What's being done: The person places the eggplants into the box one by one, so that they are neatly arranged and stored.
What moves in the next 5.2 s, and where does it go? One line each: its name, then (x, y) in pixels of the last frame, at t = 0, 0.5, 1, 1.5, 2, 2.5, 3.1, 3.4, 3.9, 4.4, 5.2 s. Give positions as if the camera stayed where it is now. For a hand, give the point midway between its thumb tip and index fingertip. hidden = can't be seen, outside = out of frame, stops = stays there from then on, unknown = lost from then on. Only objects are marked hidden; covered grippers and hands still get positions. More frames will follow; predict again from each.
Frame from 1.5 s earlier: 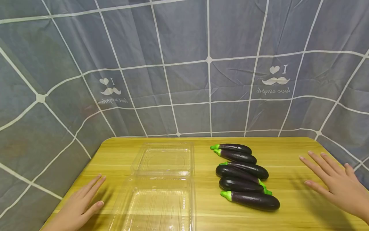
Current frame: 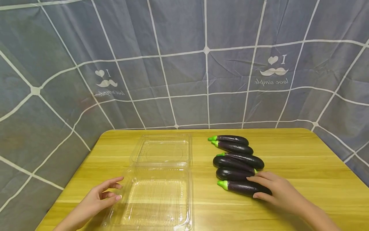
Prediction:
dark purple eggplant with green stem: (246, 188) (246, 188) (247, 189) (246, 189) (245, 186) (244, 184) (238, 180) (236, 178) (229, 176) (216, 173) (190, 172)
right hand: (248, 188) (249, 191) (254, 193) (256, 193) (255, 191) (253, 187) (248, 183) (246, 181) (238, 178) (225, 175) (199, 173)

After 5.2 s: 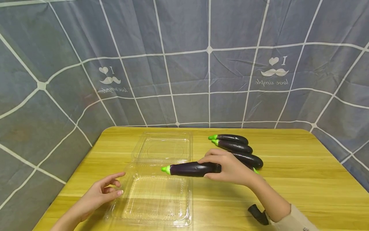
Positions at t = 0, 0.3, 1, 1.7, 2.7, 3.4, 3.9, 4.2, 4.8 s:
dark purple eggplant with green stem: (191, 169) (180, 172) (163, 176) (156, 178) stops
right hand: (200, 171) (190, 173) (172, 177) (164, 179) (162, 183) (166, 178) (191, 173) (208, 172) (224, 172)

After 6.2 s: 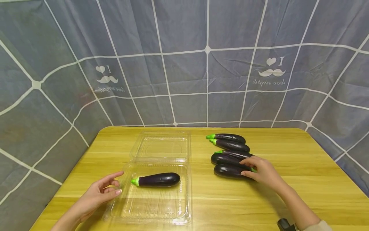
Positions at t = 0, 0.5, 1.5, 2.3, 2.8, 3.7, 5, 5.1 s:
dark purple eggplant with green stem: (236, 172) (237, 173) (236, 175) (230, 175) (228, 178) (226, 176) (218, 168) (217, 167)
right hand: (239, 170) (239, 172) (238, 176) (231, 178) (228, 179) (226, 177) (221, 172) (220, 172)

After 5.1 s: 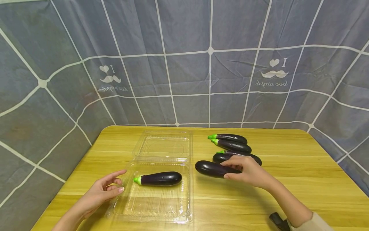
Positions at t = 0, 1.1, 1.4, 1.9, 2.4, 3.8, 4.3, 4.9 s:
dark purple eggplant with green stem: (220, 171) (209, 173) (204, 174) (198, 177) (192, 179) (173, 178) (166, 180) (160, 183)
right hand: (221, 172) (210, 174) (205, 175) (198, 178) (191, 180) (171, 179) (164, 181) (159, 184)

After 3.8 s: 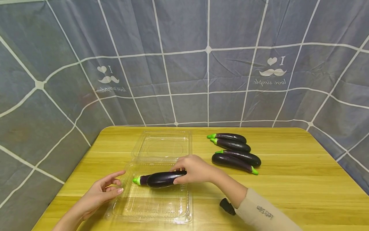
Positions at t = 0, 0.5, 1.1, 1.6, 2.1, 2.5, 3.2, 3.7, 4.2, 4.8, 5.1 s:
dark purple eggplant with green stem: (172, 178) (165, 180) (159, 184) (159, 186) (158, 189) (157, 189) stops
right hand: (170, 178) (163, 181) (158, 184) (156, 186) (154, 190) (154, 191) (159, 190) (171, 184) (187, 178) (206, 172) (212, 170)

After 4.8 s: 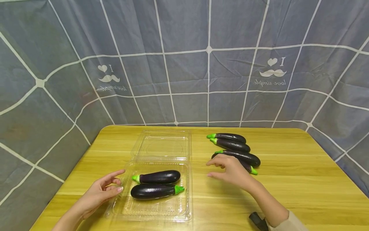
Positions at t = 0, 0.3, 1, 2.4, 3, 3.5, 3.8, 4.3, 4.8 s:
dark purple eggplant with green stem: (242, 164) (242, 164) (242, 164) (232, 162) (232, 161) (231, 162) (231, 162) (228, 167) (225, 170)
right hand: (205, 171) (212, 170) (224, 167) (230, 159) (230, 160) (229, 162) (228, 163) (225, 167) (222, 169)

